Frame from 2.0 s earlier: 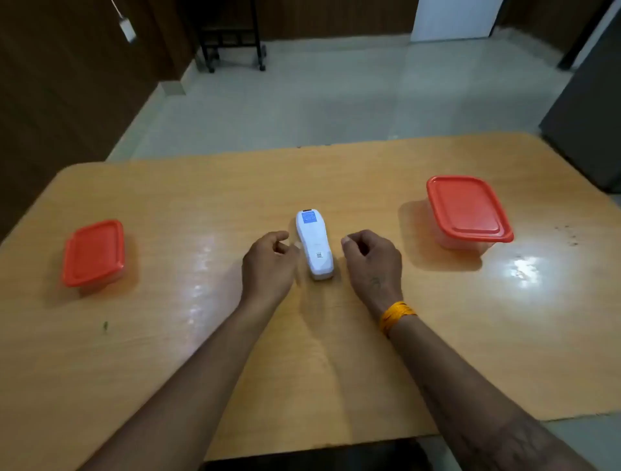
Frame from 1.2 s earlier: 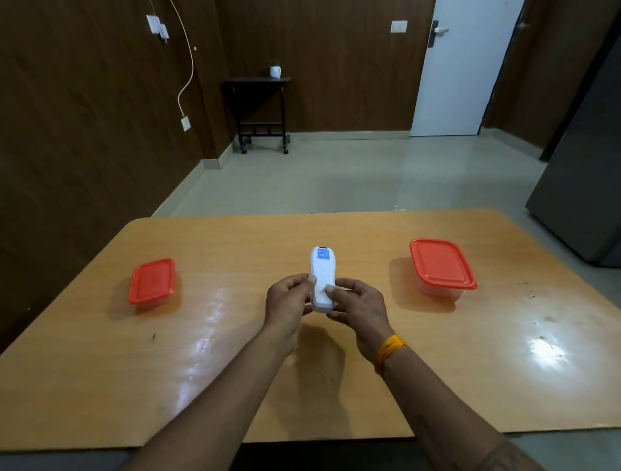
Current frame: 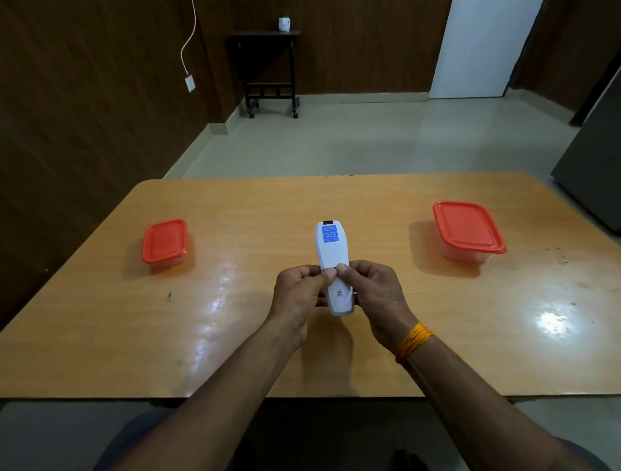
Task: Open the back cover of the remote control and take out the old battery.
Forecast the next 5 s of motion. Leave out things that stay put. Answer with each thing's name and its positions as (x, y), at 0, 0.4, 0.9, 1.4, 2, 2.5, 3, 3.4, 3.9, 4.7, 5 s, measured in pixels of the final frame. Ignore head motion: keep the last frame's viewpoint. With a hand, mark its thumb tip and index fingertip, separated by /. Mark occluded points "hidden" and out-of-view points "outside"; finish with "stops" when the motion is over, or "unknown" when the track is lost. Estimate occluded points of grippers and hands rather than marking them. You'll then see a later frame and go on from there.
white remote control: (335, 267) (331, 271) (318, 269) (317, 289) stops
white battery cover: (339, 292) (339, 291) (336, 278) (368, 289) stops
red battery: hidden hidden (323, 286) (321, 302) (315, 303) (315, 303) (315, 303) (300, 274) hidden hidden hidden
red battery: hidden hidden (327, 285) (326, 300) (321, 302) (321, 302) (322, 302) (321, 301) (321, 300) hidden hidden
left hand: (332, 270)/(331, 270) (324, 262)/(325, 267) (314, 265)/(314, 268) (317, 280)/(311, 288) (306, 280)/(305, 283) (305, 296)/(315, 292) (305, 295)/(316, 291) (304, 286)/(309, 278) (306, 297)/(307, 280) (302, 300)/(312, 295) (305, 300)/(310, 284)
right hand: (339, 265)/(333, 271) (341, 265)/(344, 268) (330, 282)/(337, 268) (358, 296)/(378, 289) (346, 286)/(351, 280) (333, 295)/(326, 294) (329, 299)/(327, 291) (328, 300)/(328, 290) (321, 299)/(323, 295) (321, 302)/(313, 298) (314, 312)/(318, 311)

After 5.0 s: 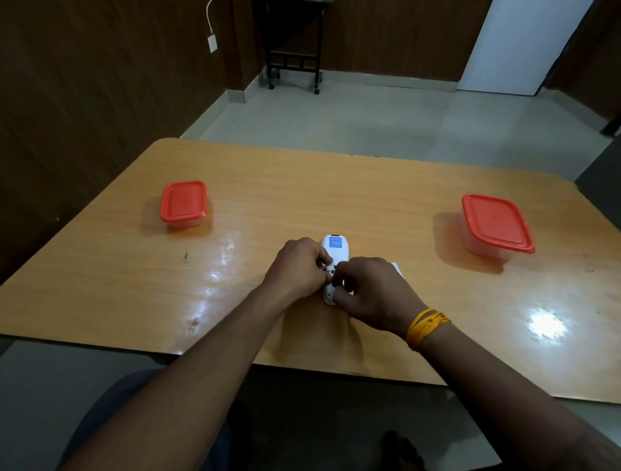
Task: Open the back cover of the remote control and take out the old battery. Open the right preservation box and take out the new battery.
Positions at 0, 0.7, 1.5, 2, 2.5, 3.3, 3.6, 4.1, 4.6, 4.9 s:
red battery: hidden (340, 269) (435, 294) hidden hidden (428, 304) stops
red battery: hidden (361, 275) (451, 298) (445, 300) (446, 308) stops
larger clear plastic box: (490, 244) (490, 244) (490, 244) (490, 244) (490, 244) (470, 246) (461, 247) (458, 240) (462, 238) (469, 234)
larger red lid: (497, 222) (497, 222) (497, 222) (497, 222) (497, 222) (483, 223) (473, 228) (479, 218) (473, 217) (528, 207)
left hand: (325, 276)/(330, 262) (339, 272)/(338, 264) (439, 290)/(430, 290) (443, 294)/(432, 287) (491, 277)/(459, 236) (502, 257)/(451, 206) (480, 255)/(436, 217) (483, 257)/(441, 211) (479, 255)/(440, 206) (475, 260)/(438, 214)
right hand: (335, 289)/(338, 288) (359, 282)/(367, 285) (452, 299)/(455, 307) (451, 298)/(457, 307) (523, 263)/(535, 258) (498, 248)/(507, 242) (481, 246)/(486, 235) (495, 226)/(496, 224) (501, 234)/(501, 227) (549, 225)/(540, 233)

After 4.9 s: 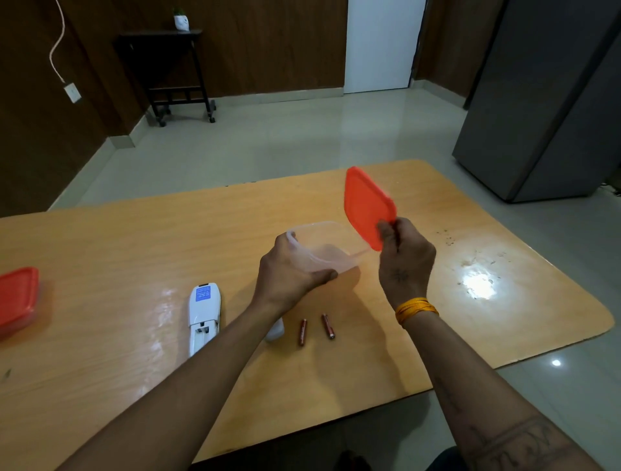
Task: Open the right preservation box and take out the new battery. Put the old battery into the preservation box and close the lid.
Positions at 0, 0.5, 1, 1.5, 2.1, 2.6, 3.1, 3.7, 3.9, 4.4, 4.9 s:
red battery: (303, 332) (303, 332) (303, 332) (310, 329) (301, 244) (301, 249) (300, 254) (300, 254) (300, 254) (300, 254) hidden
red battery: (328, 326) (328, 326) (328, 326) (320, 321) (326, 236) (329, 239) (331, 242) (331, 242) (331, 242) hidden hidden
larger clear plastic box: (328, 247) (316, 241) (314, 247) stops
larger red lid: (369, 208) (388, 266) (378, 283) (374, 287) (374, 287) (374, 287) (373, 282) (384, 281) (389, 256) (334, 228) (316, 234)
left hand: (336, 273)/(297, 234) (320, 274)/(283, 250) (311, 293)/(296, 276) (314, 322)/(298, 328) (303, 243)/(292, 254) (298, 245)/(296, 243) (346, 277)/(345, 269) (368, 292)/(357, 286) (357, 248)/(358, 274) (296, 226)/(294, 226) (286, 227)/(286, 227)
right hand: (387, 221)/(385, 230) (422, 247)/(415, 267) (390, 265)/(398, 258) (319, 323)/(337, 330) (325, 242)/(339, 253) (328, 237)/(333, 233) (389, 263)/(393, 259) (403, 286)/(406, 299) (402, 254)/(409, 252) (378, 239)/(376, 224) (329, 243)/(352, 237)

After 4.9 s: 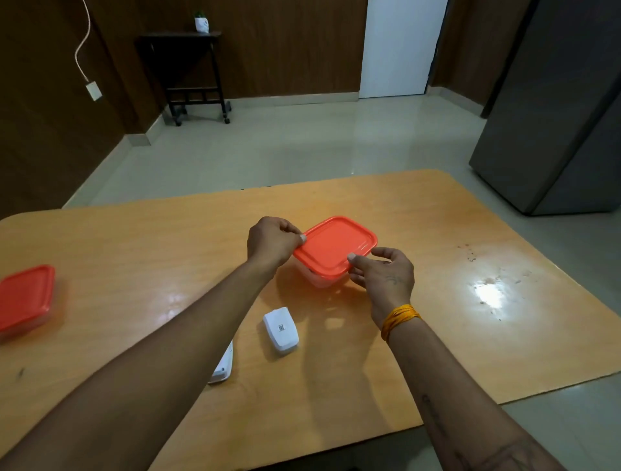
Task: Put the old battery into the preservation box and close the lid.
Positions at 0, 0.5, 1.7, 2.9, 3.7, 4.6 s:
larger clear plastic box: (328, 266) (323, 267) (326, 305) (356, 271) (434, 192) (443, 181)
larger red lid: (335, 246) (329, 246) (326, 292) (354, 256) (434, 178) (444, 168)
left hand: (304, 236)/(303, 236) (301, 241)/(296, 250) (293, 254)/(301, 292) (322, 260)/(319, 278) (432, 195)/(419, 189) (429, 182)/(421, 180)
right hand: (348, 255)/(371, 250) (348, 253)/(351, 263) (365, 233)/(358, 283) (389, 265)/(382, 263) (461, 183)/(459, 182) (471, 179)/(467, 178)

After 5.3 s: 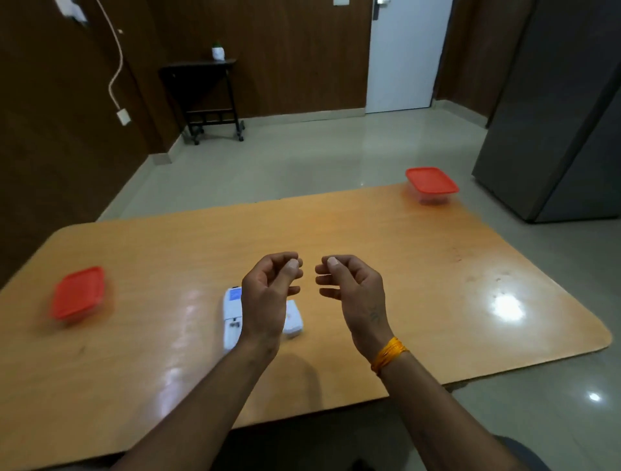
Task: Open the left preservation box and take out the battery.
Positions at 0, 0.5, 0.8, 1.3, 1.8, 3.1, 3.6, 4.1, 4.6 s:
small clear plastic box: (82, 306) (82, 306) (82, 306) (71, 313) (89, 340) (93, 339) (85, 339) stops
small red lid: (79, 292) (79, 292) (79, 292) (61, 295) (82, 320) (119, 287) (145, 309) (128, 323) (128, 323)
blue battery: hidden hidden hidden hidden hidden (117, 329) (109, 323) (103, 322) (96, 321)
left hand: (289, 264)/(296, 257) (87, 324)/(96, 316) (36, 325)/(31, 314) (51, 312)/(44, 306) (104, 340)/(50, 322) (102, 359)/(68, 339) (98, 366)/(39, 355) (100, 365)/(33, 349) (99, 364)/(35, 348)
right hand: (334, 261)/(323, 263) (135, 314)/(131, 319) (79, 319)/(90, 311) (98, 309)/(91, 298) (84, 335)/(92, 324) (144, 290)/(149, 294) (166, 290)/(179, 281) (102, 315)/(114, 313) (113, 315)/(107, 318)

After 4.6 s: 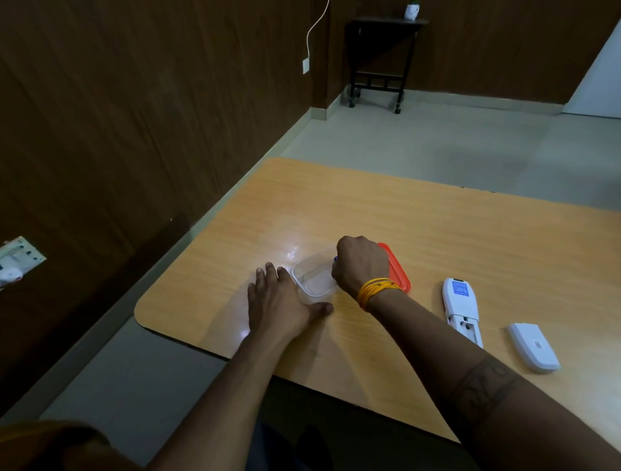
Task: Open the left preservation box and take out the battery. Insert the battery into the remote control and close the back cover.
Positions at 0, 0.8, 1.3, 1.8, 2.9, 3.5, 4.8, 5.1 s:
blue battery: (336, 259) (355, 263) (480, 314) (477, 324) hidden (470, 339) stops
blue battery: hidden hidden hidden hidden hidden hidden (469, 301) (479, 332)
left hand: (332, 302)/(277, 261) (357, 299)/(306, 250) (459, 363)/(434, 312) (474, 356)/(445, 305) (403, 356)/(370, 328) (377, 352)/(349, 322) (423, 364)/(397, 318) (478, 366)/(449, 301)
right hand: (349, 259)/(347, 261) (352, 266)/(361, 269) (474, 320)/(473, 312) (468, 329)/(478, 319) (450, 310)/(452, 312) (350, 269)/(341, 265) (459, 308)/(462, 302) (487, 334)/(485, 327)

